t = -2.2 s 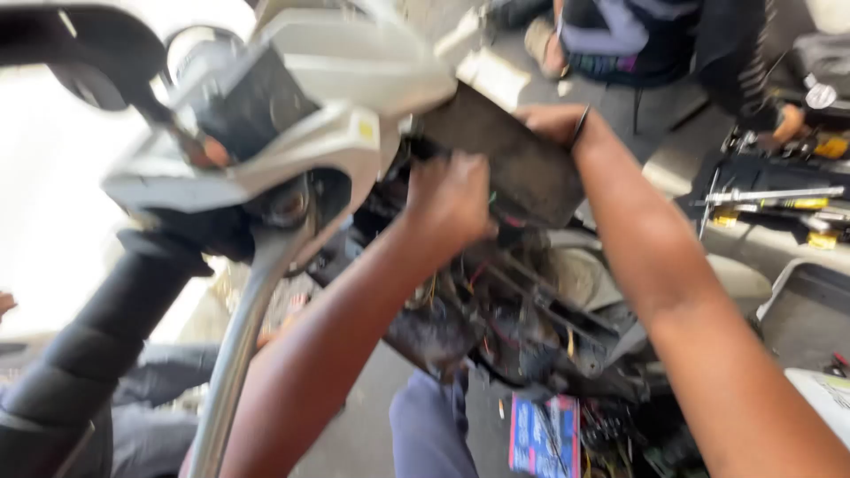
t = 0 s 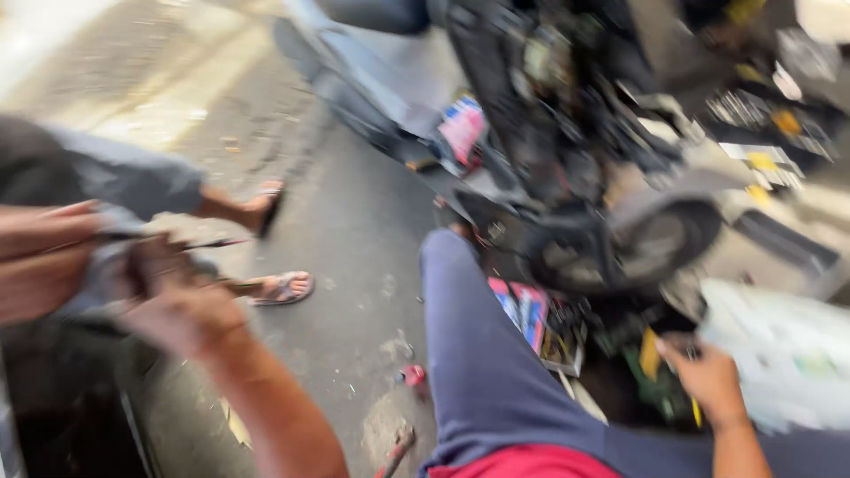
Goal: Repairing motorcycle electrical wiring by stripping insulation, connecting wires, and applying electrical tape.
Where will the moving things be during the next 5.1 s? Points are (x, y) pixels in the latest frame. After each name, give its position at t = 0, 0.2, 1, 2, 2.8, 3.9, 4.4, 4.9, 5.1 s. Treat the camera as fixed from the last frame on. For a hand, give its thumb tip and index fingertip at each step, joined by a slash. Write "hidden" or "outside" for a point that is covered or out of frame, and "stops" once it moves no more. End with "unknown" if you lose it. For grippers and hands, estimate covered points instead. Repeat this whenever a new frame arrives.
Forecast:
yellow utility knife: (695, 405) (715, 431) (562, 370) (573, 365) stops
thin blue harness wire: hidden hidden hidden hidden hidden hidden (550, 70) (542, 120) (538, 121)
left hand: (154, 244)/(144, 256) (139, 267)/(139, 283) (473, 279)/(426, 250) (474, 289)/(430, 257) (458, 272)/(437, 248) (537, 75)/(554, 62) (551, 66)/(518, 99) (537, 140)/(536, 138) (525, 147)/(526, 141)
right hand: (661, 347)/(667, 343) (688, 361)/(689, 365) (575, 381)/(574, 380) (779, 162)/(794, 141) (614, 227)/(604, 199) (750, 415)/(749, 401) (705, 407)/(708, 394) (635, 316)/(624, 300) (556, 178)/(538, 198)

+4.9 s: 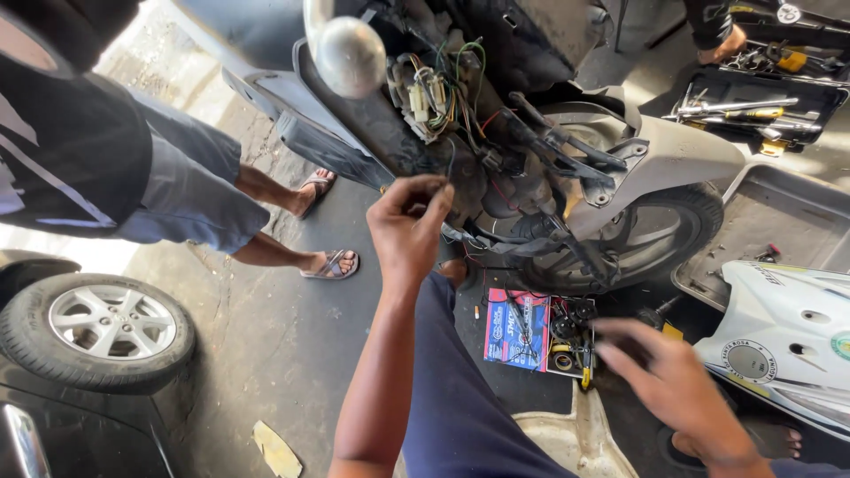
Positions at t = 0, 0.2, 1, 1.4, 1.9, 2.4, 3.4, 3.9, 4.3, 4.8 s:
thin blue harness wire: (450, 162) (444, 164) (443, 160) (437, 163) (431, 167) (435, 165) (444, 163) stops
left hand: (449, 184)/(448, 182) (436, 195)/(435, 189) (414, 200)/(423, 188) (404, 199)/(408, 226) (407, 208)/(408, 226) (416, 207)/(419, 210) (424, 199)/(430, 192) (434, 215)/(418, 197) (403, 209)/(422, 227) (420, 209)/(410, 206)
right hand: (604, 350)/(594, 329) (480, 220)/(466, 242) (424, 182)/(421, 194) (428, 187)/(424, 197) (426, 190)/(422, 197) (429, 187)/(423, 193) (430, 186)/(425, 196) stops

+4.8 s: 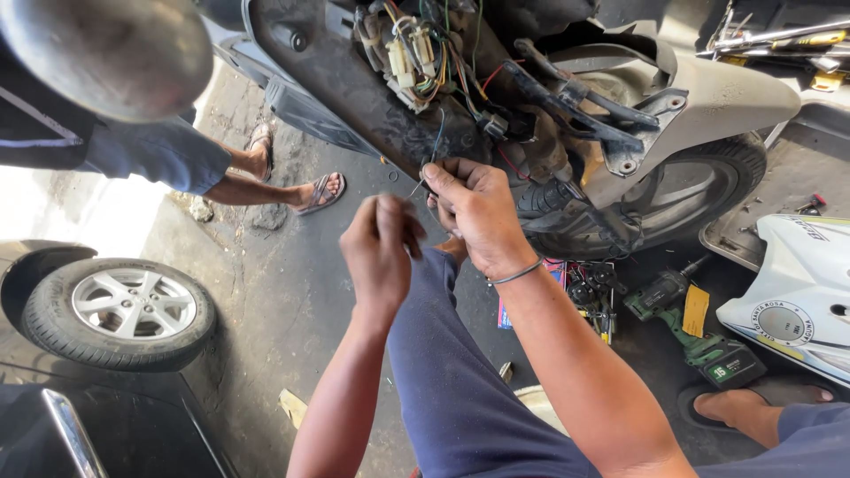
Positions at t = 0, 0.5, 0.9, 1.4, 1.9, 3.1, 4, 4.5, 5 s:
short yellow and black wire: hidden hidden hidden hidden hidden (613, 343) (642, 366) (620, 303) (625, 343)
small black auxiliary lamp: (592, 285) (592, 285) (592, 285) (592, 285) (592, 285) (592, 285) (592, 285) (590, 292) (572, 300)
left hand: (409, 199)/(398, 196) (413, 195)/(417, 220) (395, 213)/(412, 241) (449, 293)/(427, 276) (465, 285)/(451, 281) (565, 331)/(557, 332) (574, 327)/(569, 323) (596, 309)/(576, 293) (575, 310)/(564, 302)
right hand: (428, 171)/(424, 177) (433, 178)/(434, 189) (479, 225)/(512, 244) (623, 319)/(622, 321) (562, 285)/(560, 286) (605, 345)/(604, 347) (636, 365)/(630, 373) (617, 297)/(623, 303) (622, 346)/(619, 348)

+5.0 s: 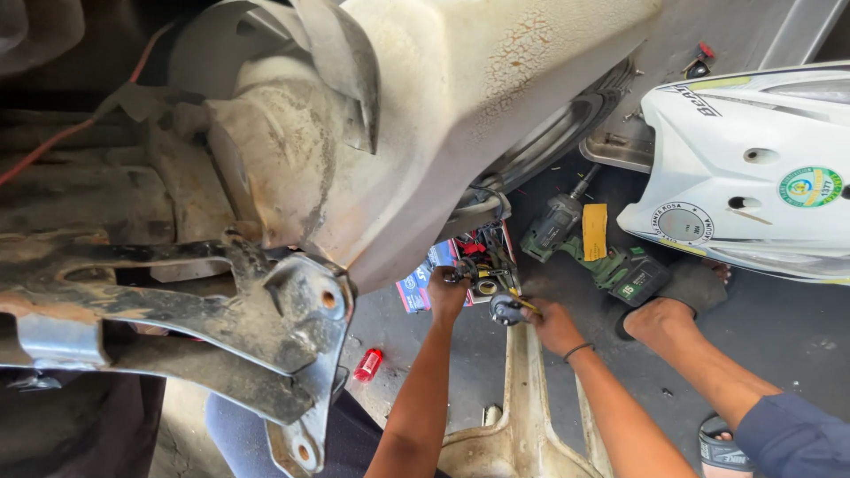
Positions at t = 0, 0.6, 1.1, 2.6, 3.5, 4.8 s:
short yellow and black wire: (526, 304) (518, 294) (511, 279) hidden (531, 293) hidden
small black auxiliary lamp: (460, 272) (467, 260) (439, 265) (452, 262) (470, 273) (455, 310)
left hand: (468, 278)/(455, 271) (466, 270)/(461, 254) (439, 270)/(430, 259) (452, 270)/(447, 258) (476, 279)/(473, 271) outside
right hand: (523, 312)/(522, 310) (511, 296)/(519, 289) (505, 286)/(519, 275) (512, 327)/(504, 309) (527, 304)/(535, 292) outside/(523, 476)

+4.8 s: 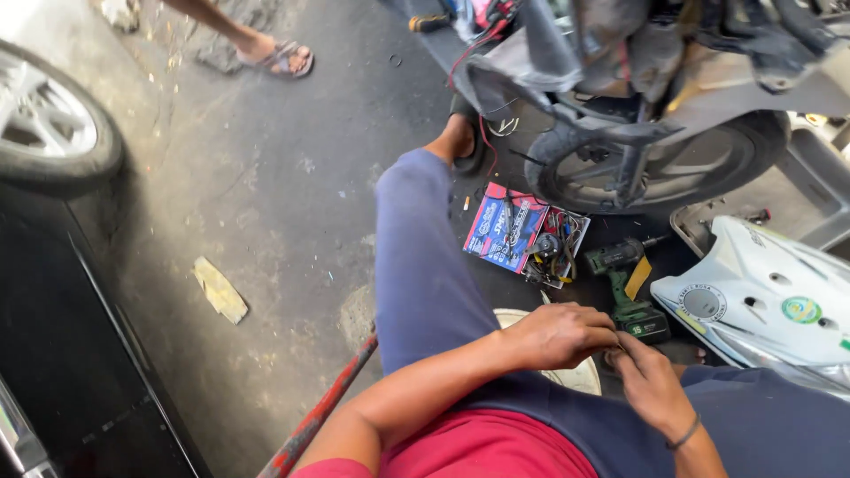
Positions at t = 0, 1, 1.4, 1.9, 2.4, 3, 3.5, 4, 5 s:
short yellow and black wire: hidden (596, 379) (609, 390) (596, 387) (593, 385) (605, 383) (589, 382) (594, 364) (603, 326)
left hand: (608, 354)/(615, 347) (585, 377)/(595, 371) (595, 387)/(609, 386) (580, 388)/(583, 367) (577, 375)/(557, 381) (571, 391)/(588, 364) (561, 368)/(559, 366) (574, 363)/(559, 362) (519, 181)/(540, 183)
right hand: (612, 351)/(600, 339) (609, 391)/(594, 370) (606, 398)/(598, 376) (598, 388)/(595, 388) (590, 388)/(586, 379) (595, 382)/(587, 378) (582, 379)/(575, 373) (584, 368)/(578, 362) (609, 331)/(611, 340)

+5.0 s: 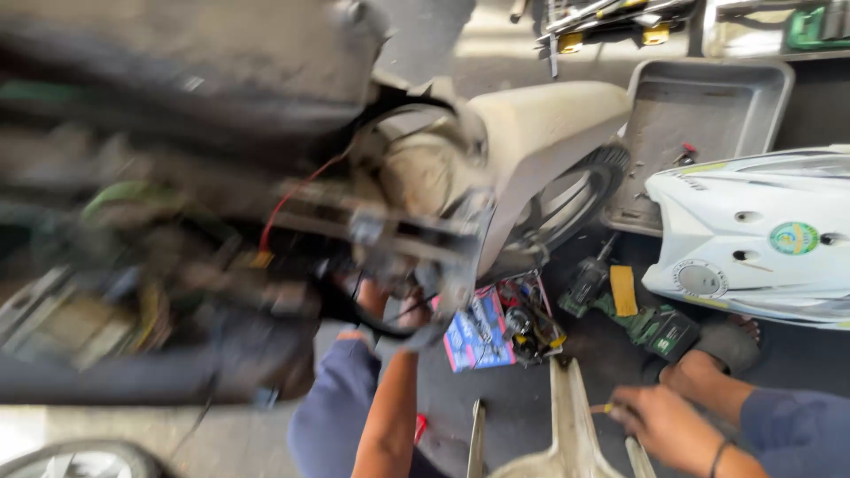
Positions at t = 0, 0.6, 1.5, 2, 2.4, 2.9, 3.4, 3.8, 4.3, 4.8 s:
yellow utility knife: (551, 345) (551, 345) (551, 345) (551, 345) (551, 345) (540, 348) (545, 321) (577, 435) (565, 460) (551, 422)
short yellow and black wire: (604, 408) (617, 384) (530, 417) (543, 408) (487, 371) hidden hidden hidden hidden hidden
white wire: hidden hidden outside (454, 471) (487, 427) (495, 384) (486, 370) outside outside outside
left hand: (445, 286)/(462, 277) (440, 300)/(432, 292) outside/(495, 475) (435, 428)/(443, 429) (489, 417)/(492, 417) (469, 374)/(477, 372) (480, 368)/(482, 363) (537, 463)/(537, 442) outside (529, 471)/(522, 475)
right hand: (613, 411)/(624, 418) (606, 394)/(618, 397) (506, 414)/(514, 441) (526, 417)/(524, 425) (478, 381)/(459, 363) (556, 349)/(538, 344) (566, 322)/(568, 297) (573, 460)/(560, 433) outside (548, 448)/(559, 447)

